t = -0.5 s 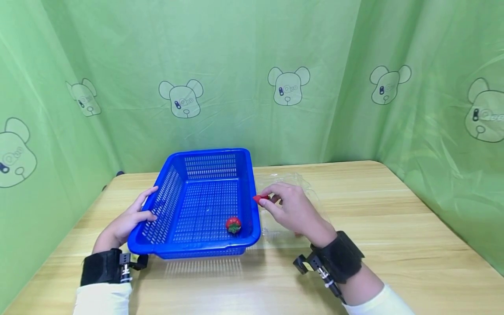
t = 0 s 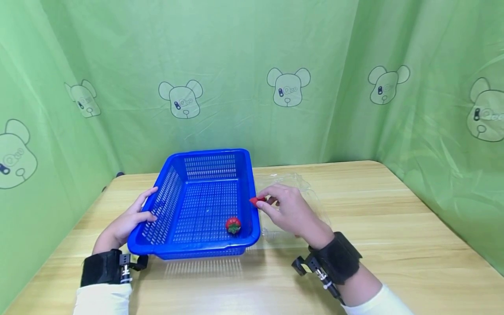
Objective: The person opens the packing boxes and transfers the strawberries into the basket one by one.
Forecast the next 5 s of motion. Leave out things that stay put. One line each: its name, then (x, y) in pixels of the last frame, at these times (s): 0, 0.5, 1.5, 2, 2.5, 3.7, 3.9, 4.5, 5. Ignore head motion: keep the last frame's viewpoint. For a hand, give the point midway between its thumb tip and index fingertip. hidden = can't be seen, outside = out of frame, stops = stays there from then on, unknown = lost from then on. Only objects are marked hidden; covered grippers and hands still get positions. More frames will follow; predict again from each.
red strawberry: (257, 201) (254, 204) (250, 208) (247, 210) (242, 213) (239, 214) (239, 215) (205, 229) (205, 229)
right hand: (268, 201) (266, 204) (262, 206) (259, 208) (256, 211) (255, 213) (255, 213) (257, 214) (259, 212)

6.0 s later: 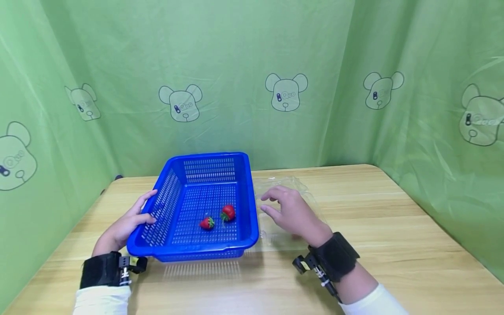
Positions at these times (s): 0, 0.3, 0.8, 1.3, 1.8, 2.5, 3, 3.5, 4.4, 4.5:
right hand: (273, 203) (277, 201) (285, 201) (292, 208) (294, 211) (294, 217) stops

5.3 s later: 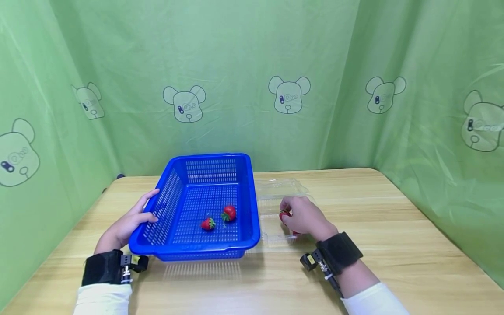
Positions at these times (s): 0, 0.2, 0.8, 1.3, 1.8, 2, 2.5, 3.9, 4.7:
red strawberry: (284, 215) (284, 215) (283, 213) (283, 212) (281, 210) (281, 210) (279, 209) (273, 207) (269, 207)
right hand: (293, 214) (293, 214) (291, 212) (291, 211) (290, 208) (289, 208) (288, 206) (282, 204) (278, 204)

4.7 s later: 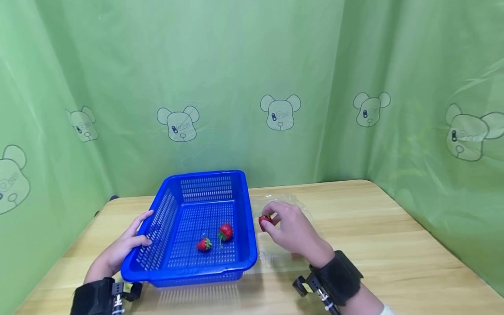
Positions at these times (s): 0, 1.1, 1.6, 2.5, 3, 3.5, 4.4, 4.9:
red strawberry: (265, 222) (262, 222) (259, 223) (252, 225) stops
right hand: (274, 219) (271, 219) (268, 218) (262, 221) (258, 227) stops

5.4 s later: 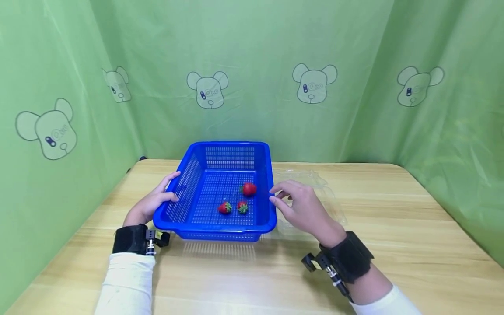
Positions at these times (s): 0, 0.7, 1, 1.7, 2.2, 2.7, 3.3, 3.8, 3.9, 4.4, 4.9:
right hand: (283, 196) (301, 191) (310, 193) (318, 203) (316, 205) (317, 212) (318, 212) (316, 209) (316, 208) (315, 207) (313, 204)

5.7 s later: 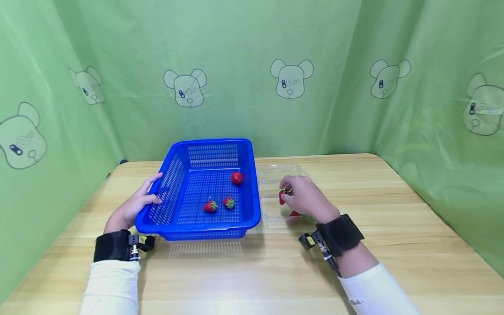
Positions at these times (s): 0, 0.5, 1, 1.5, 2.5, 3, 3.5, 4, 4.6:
red strawberry: (283, 196) (281, 193) (279, 191) (277, 189) (273, 189) (272, 204) (277, 201) stops
right hand: (292, 192) (290, 189) (289, 188) (288, 187) (284, 186) (285, 198) (284, 202) (285, 205) (285, 209)

